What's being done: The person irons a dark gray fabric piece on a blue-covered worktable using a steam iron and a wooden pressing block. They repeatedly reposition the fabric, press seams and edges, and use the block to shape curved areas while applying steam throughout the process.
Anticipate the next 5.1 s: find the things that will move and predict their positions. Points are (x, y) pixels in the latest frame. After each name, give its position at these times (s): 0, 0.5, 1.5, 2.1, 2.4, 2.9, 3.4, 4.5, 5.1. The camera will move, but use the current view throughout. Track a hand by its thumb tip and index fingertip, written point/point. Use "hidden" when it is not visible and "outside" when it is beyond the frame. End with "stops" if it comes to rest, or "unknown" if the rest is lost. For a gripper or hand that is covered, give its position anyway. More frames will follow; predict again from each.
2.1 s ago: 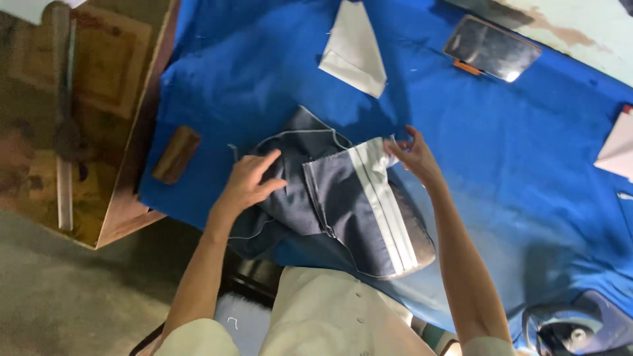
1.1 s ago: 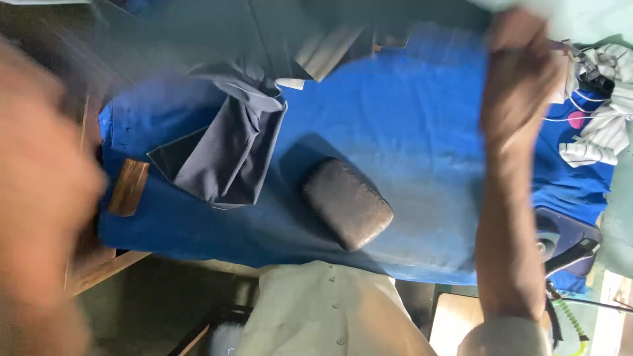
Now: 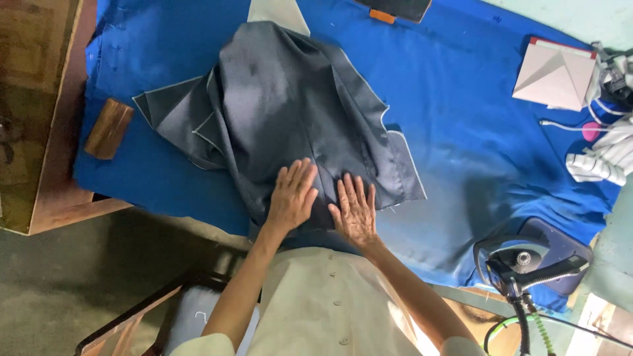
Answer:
steam iron: (524, 265) (524, 265) (335, 192) (324, 168) (322, 169) (322, 168) (322, 164) (339, 175) (374, 203)
wooden pressing block: (109, 129) (109, 129) (109, 129) (109, 129) (109, 129) (109, 129) (117, 115) (287, 135) (315, 144)
left hand: (313, 191)/(314, 168) (268, 208)/(260, 191) (305, 172)/(300, 152) (300, 171)/(291, 152) (239, 167)/(229, 149) (115, 140)/(89, 128) (134, 115)/(104, 103) (306, 161)/(316, 131) (326, 170)/(344, 148)
right hand: (330, 207)/(341, 181) (563, 246)/(593, 273) (318, 189)/(343, 190) (297, 154)/(322, 166) (299, 155)/(322, 167) (302, 153)/(324, 167) (305, 146)/(330, 167) (324, 147)/(342, 173) (387, 178)/(380, 204)

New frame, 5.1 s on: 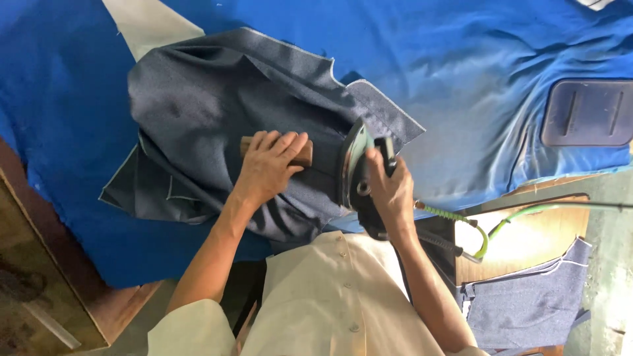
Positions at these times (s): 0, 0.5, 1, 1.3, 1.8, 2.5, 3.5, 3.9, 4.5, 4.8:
steam iron: (368, 176) (355, 197) (363, 204) (365, 204) (372, 207) (448, 237) (333, 213) (312, 203) (326, 212) (328, 212)
wooden pressing block: (277, 150) (275, 151) (279, 149) (280, 148) (283, 148) (348, 172) (136, 210) stops
left hand: (304, 166)/(309, 136) (305, 163)/(306, 132) (305, 161)/(306, 130) (306, 160)/(307, 130) (307, 160)/(309, 129) (355, 190)/(378, 171) (274, 166)/(259, 160) (278, 146)/(264, 151) stops
right hand: (365, 153)/(375, 174) (336, 213)/(357, 209) (346, 228)/(363, 222) (351, 232)/(367, 226) (358, 237)/(374, 230) (439, 241)/(445, 231) (305, 226)/(330, 225) (282, 219)/(305, 221) (298, 230)/(325, 228) (298, 225)/(322, 227)

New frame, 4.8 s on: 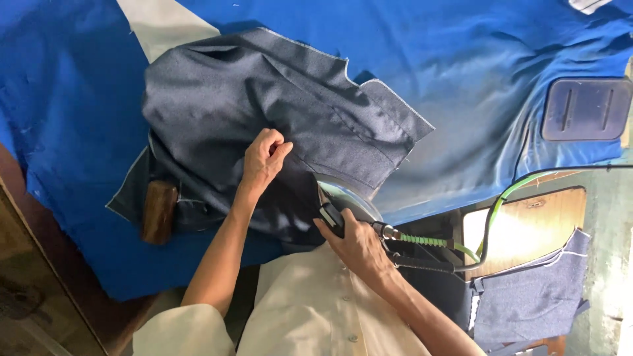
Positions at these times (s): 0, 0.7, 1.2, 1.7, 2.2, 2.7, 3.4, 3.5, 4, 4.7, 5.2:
steam iron: (346, 210) (367, 222) (333, 197) (359, 219) (345, 210) (337, 200) (328, 196) (327, 197) (343, 212) (372, 223) (412, 234)
wooden pressing block: (159, 212) (159, 212) (159, 212) (159, 212) (159, 212) (159, 212) (159, 212) (154, 203) (172, 163) (300, 161) (333, 187)
left hand: (292, 143)/(280, 151) (286, 142)/(276, 152) (292, 142)/(278, 149) (290, 142)/(278, 150) (291, 143)/(277, 151) (291, 142)/(278, 150) (175, 191)/(145, 186) (175, 197)/(135, 195) (197, 174)/(163, 158) (312, 178)/(324, 153) (332, 196)/(352, 185)
right hand: (318, 224)/(340, 226) (349, 242)/(369, 246) (305, 210)/(329, 212) (340, 238)/(362, 238) (320, 229)/(347, 230) (312, 219)/(336, 220) (304, 213)/(329, 213) (303, 212)/(328, 213) (317, 234)/(340, 231) (352, 257)/(371, 246) (404, 256)/(410, 242)

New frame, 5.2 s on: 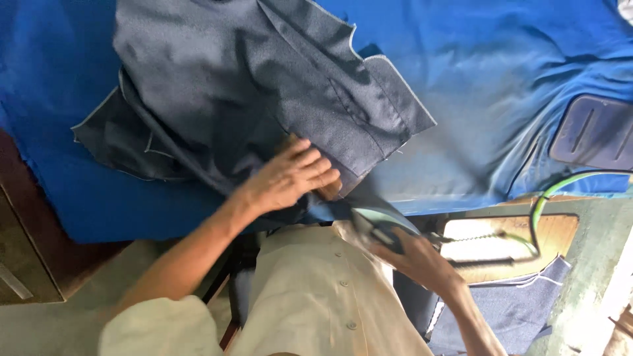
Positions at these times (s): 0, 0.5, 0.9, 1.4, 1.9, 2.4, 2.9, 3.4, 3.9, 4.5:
steam iron: (388, 231) (448, 224) (396, 193) (302, 132) (312, 139) (356, 165) (372, 165) (388, 178) (552, 182) (582, 160)
wooden pressing block: (312, 166) (321, 183) (318, 200) (198, 174) (229, 132) (271, 119) (269, 121) (279, 122) (366, 173) (229, 121)
left hand: (311, 176)/(334, 168) (315, 190)/(347, 188) (330, 205)/(346, 201) (236, 182)/(211, 155) (264, 146)/(245, 110) (293, 139)/(298, 105) (293, 139)/(297, 104) (301, 144)/(308, 110) (363, 182)/(386, 179) (243, 142)/(246, 118)
right hand: (374, 252)/(384, 239) (447, 228)/(451, 232) (381, 210)/(402, 202) (272, 141)/(309, 144) (284, 136)/(323, 154) (331, 163)/(360, 175) (377, 130)/(381, 162) (412, 156)/(410, 179) (597, 138)/(564, 164) outside

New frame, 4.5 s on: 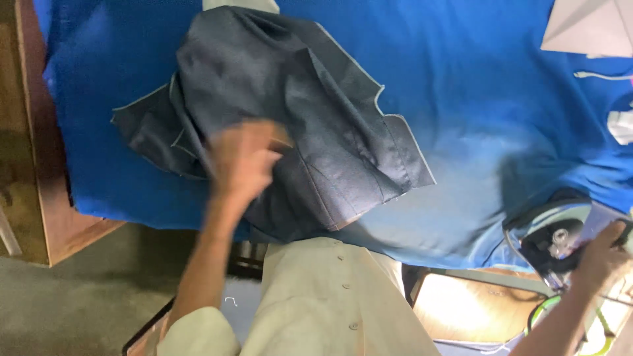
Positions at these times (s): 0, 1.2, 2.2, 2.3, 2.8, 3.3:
dark gray fabric piece: (287, 117) (296, 149) (292, 145) (289, 143) (281, 135) (276, 124)
steam iron: (559, 242) (561, 239) (561, 239) (562, 240) (521, 254) (338, 217)
wooden pressing block: (261, 138) (115, 184) stops
left hand: (266, 158)/(275, 139) (300, 249)/(290, 270) (290, 190)/(291, 176) (294, 196)/(294, 180) (299, 175)/(300, 163) (308, 163)/(295, 152)
right hand: (623, 221)/(610, 238) (414, 206)/(436, 209) (585, 223)/(624, 262) (592, 225)/(589, 259) (530, 241)/(527, 244) (306, 227)/(336, 229)

